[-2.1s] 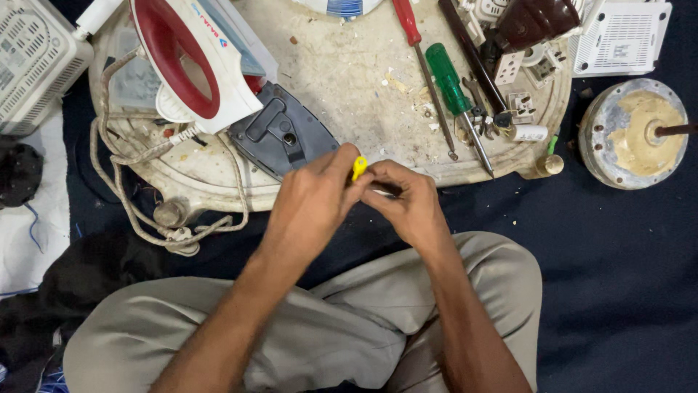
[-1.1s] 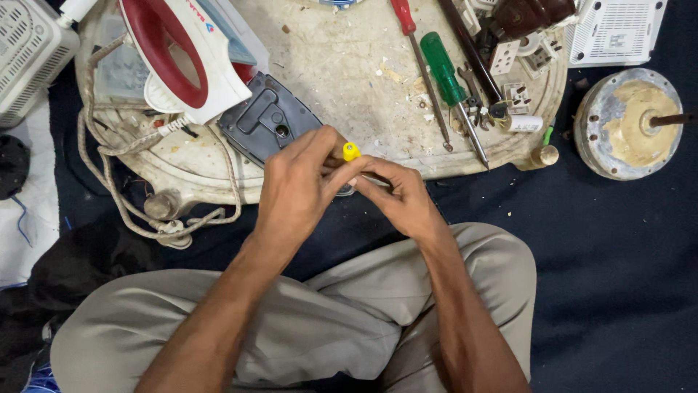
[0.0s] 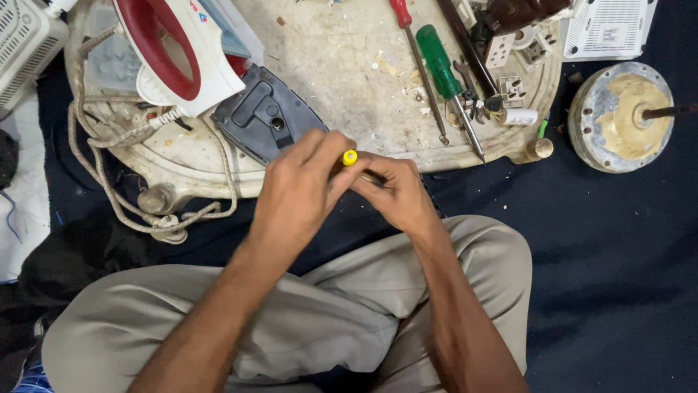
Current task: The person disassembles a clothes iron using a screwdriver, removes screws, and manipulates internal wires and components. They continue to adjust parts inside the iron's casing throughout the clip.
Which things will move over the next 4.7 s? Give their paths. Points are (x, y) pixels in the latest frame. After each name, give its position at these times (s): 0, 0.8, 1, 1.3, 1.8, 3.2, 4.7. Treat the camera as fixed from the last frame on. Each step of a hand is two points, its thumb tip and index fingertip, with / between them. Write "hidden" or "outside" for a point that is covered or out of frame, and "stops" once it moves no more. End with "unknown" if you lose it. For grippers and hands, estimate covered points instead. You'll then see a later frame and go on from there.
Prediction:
yellow tester screwdriver: (349, 159) (358, 150) (365, 148) (366, 151) hidden hidden hidden
left hand: (362, 164)/(344, 154) (358, 164)/(351, 140) (364, 160)/(354, 139) (362, 169)/(369, 127) (349, 187)/(348, 170) (345, 193)/(339, 187) (348, 188)/(338, 178)
right hand: (350, 179)/(348, 161) (355, 173)/(349, 166) (361, 173)/(357, 166) (361, 174)/(355, 165) (348, 186)/(351, 144) (355, 169)/(354, 150) (337, 176)/(350, 162)

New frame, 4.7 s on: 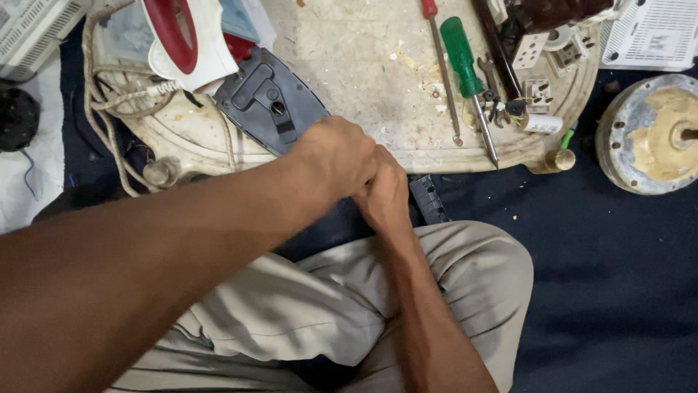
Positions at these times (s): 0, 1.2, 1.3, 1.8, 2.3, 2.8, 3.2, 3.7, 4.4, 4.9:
dark grey plastic iron cover plate: (275, 107) (274, 109) (273, 107) (274, 107) (273, 103) (275, 100) (276, 98) (274, 96) (276, 90) (278, 92)
left hand: (355, 183)/(346, 171) (354, 172)/(346, 160) (348, 174)/(346, 166) (348, 165)/(335, 161) (348, 180)/(341, 176) (349, 173)/(344, 166) (350, 164)/(349, 160) (353, 152)/(350, 136) (332, 163)/(334, 156) (354, 164)/(347, 158)
right hand: (345, 170)/(359, 157) (339, 176)/(352, 151) (341, 172)/(354, 150) (335, 181)/(355, 151) (341, 169)/(354, 157) (344, 166)/(355, 152) (350, 160)/(357, 148) (351, 167)/(356, 147) (340, 167)/(355, 140) (344, 164)/(355, 150)

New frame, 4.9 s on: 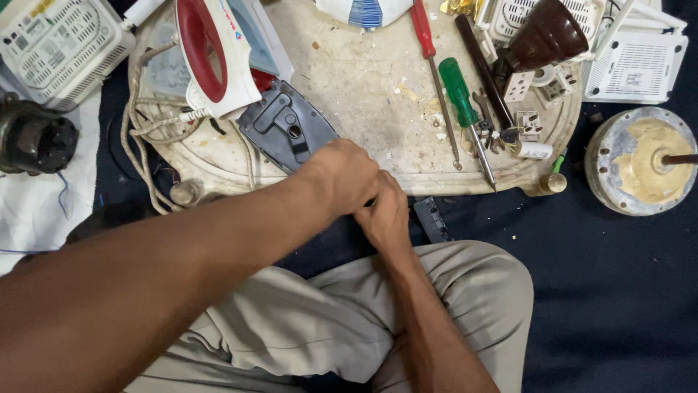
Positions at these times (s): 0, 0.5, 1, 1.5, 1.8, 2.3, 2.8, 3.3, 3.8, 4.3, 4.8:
yellow tester screwdriver: hidden hidden hidden hidden hidden (323, 155) (356, 165) (352, 158) (367, 162) (368, 162) (305, 144)
dark grey plastic iron cover plate: (291, 129) (291, 129) (291, 129) (295, 129) (297, 128) (300, 129) (305, 133) (305, 133) (305, 133) (305, 133) (315, 135)
left hand: (358, 193)/(353, 188) (355, 189)/(354, 181) (337, 190)/(338, 184) (336, 181)/(337, 181) (340, 180)/(338, 179) (331, 168)/(313, 169) (353, 175)/(343, 173) (352, 169)/(345, 166) (366, 177)/(364, 163) (370, 175)/(376, 163) (314, 157)/(307, 151)
right hand: (349, 193)/(360, 181) (346, 191)/(358, 176) (343, 195)/(357, 176) (348, 196)/(358, 165) (347, 195)/(358, 171) (356, 187)/(360, 174) (364, 191)/(367, 181) (369, 190)/(379, 185) (389, 170)/(388, 168) (394, 167)/(400, 164) (359, 175)/(373, 151)

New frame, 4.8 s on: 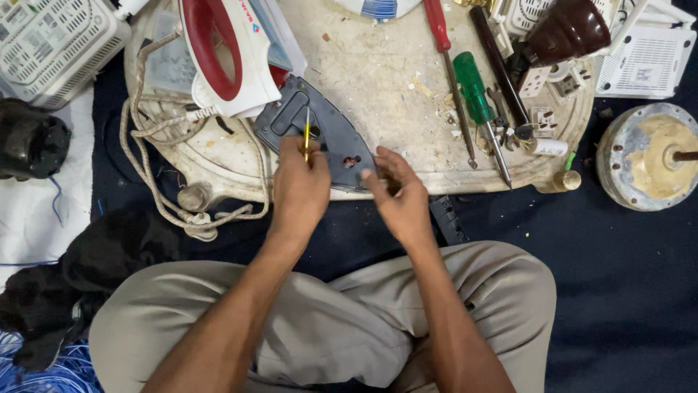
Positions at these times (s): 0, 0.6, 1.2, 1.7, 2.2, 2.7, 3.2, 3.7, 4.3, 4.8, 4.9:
yellow tester screwdriver: (306, 142) (279, 157) (286, 160) (297, 160) (314, 112) (316, 113) (347, 113) (307, 120) (281, 104) (339, 125) (336, 125)
red and white iron body with cord: (229, 50) (229, 50) (233, 54) (244, 40) (253, 43) (262, 42) (289, 62) (292, 55) (272, 43) (292, 66) (291, 66)
dark grey plastic iron cover plate: (318, 133) (326, 133) (334, 125) (342, 105) (359, 54) (359, 65) (384, 95) (392, 108) (364, 40) (391, 105) (389, 103)
metal iron soleplate with thermostat: hidden (318, 170) (318, 170) (318, 170) (318, 170) (325, 140) (338, 160) (338, 152) (302, 113) (324, 157) (325, 156)
left hand: (316, 155)/(309, 149) (298, 144)/(293, 143) (305, 138)/(298, 146) (311, 142)/(307, 135) (324, 128)/(327, 95) (309, 125)/(325, 87) (333, 126)/(344, 105) (314, 122)/(319, 112) (301, 85)/(319, 64) (350, 137)/(348, 131) (347, 133)/(345, 127)
right hand: (364, 174)/(377, 148) (363, 183)/(387, 135) (378, 171)/(394, 134) (406, 154)/(411, 121) (338, 194)/(357, 144) (351, 198)/(362, 164) (357, 218)/(370, 184) (339, 192)/(360, 161) (350, 199)/(383, 150) (335, 212)/(361, 155) (336, 212)/(362, 157)

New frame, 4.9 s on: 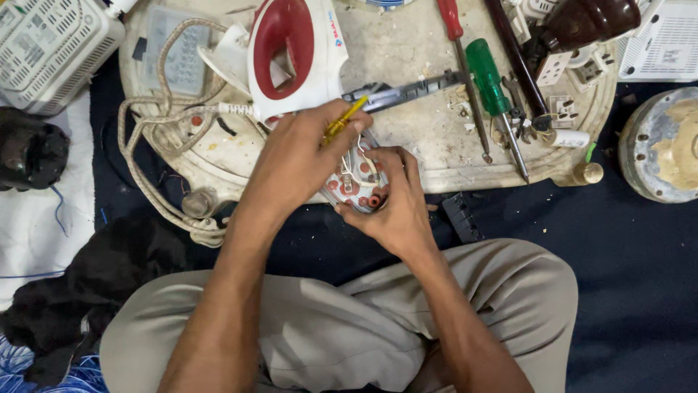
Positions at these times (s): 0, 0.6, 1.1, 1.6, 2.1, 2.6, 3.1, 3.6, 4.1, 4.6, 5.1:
yellow tester screwdriver: (344, 119) (314, 117) (289, 164) (288, 164) (271, 139) (275, 122) (259, 113) (269, 109) (294, 99) (286, 63) (288, 41)
red and white iron body with cord: (294, 55) (283, 56) (284, 51) (284, 51) (284, 51) (284, 51) (284, 51) (284, 51) (287, 37) outside outside
dark grey plastic iron cover plate: (399, 93) (386, 79) (375, 112) (378, 88) (381, 91) (381, 91) (381, 91) (381, 91) (386, 82) (404, 35) (383, 73)
metal iron soleplate with thermostat: (356, 175) (340, 176) (331, 177) (323, 177) (313, 178) (318, 176) (319, 169) (318, 169) (321, 158) (323, 126) (324, 128)
left hand: (356, 128)/(353, 121) (332, 122)/(337, 111) (291, 183)/(281, 169) (289, 169)/(276, 159) (283, 140)/(274, 120) (290, 132)/(268, 108) (271, 111)/(248, 117) (274, 102)/(266, 100) (297, 92)/(300, 90) (297, 66)/(290, 45) (310, 57)/(290, 38)
right hand: (343, 210)/(370, 151) (346, 183)/(355, 175) (347, 177)/(353, 143) (326, 174)/(386, 94) (327, 167)/(366, 98) (347, 154)/(342, 124) (327, 166)/(333, 127) (343, 169)/(338, 128) (320, 184)/(361, 106) (315, 181)/(363, 89) (325, 185)/(345, 101)

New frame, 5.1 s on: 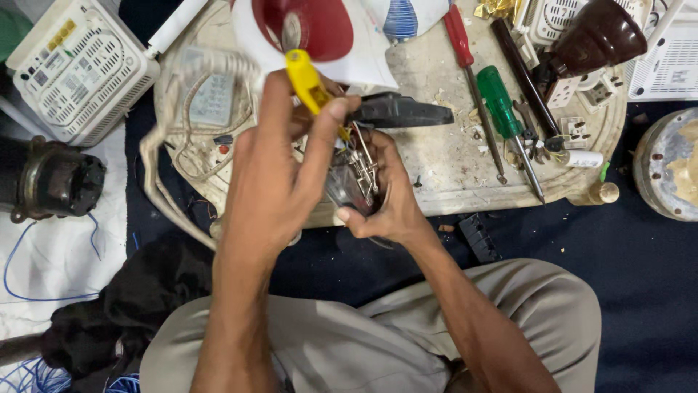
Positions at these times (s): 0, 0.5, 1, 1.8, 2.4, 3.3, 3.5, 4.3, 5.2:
yellow tester screwdriver: (317, 95) (284, 99) (303, 127) (364, 149) (379, 145) (371, 137) (372, 136) (403, 149) (412, 143)
red and white iron body with cord: (314, 35) (373, 50) (371, 49) (395, 52) (387, 56) (363, 57) (364, 56) (382, 58) (395, 62)
dark grey plastic iron cover plate: (398, 111) (406, 120) (396, 129) (420, 133) (422, 144) (419, 139) (419, 139) (426, 145) (436, 156)
metal iron soleplate with thermostat: (353, 177) (364, 164) (369, 171) (404, 171) (403, 179) (404, 177) (404, 176) (416, 186) (417, 191)
left hand: (337, 109)/(318, 91) (281, 98)/(280, 80) (327, 131)/(307, 109) (390, 144)/(390, 119) (400, 155)/(394, 106) (394, 150)/(384, 90) (398, 148)/(387, 94) (430, 154)/(414, 125) (440, 152)/(425, 132)
right hand: (343, 212)/(361, 133) (350, 212)/(361, 125) (365, 194)/(365, 123) (407, 191)/(415, 150) (393, 204)/(407, 156) (400, 196)/(416, 150) (400, 196)/(415, 149) (402, 198)/(420, 162) (403, 196)/(426, 160)

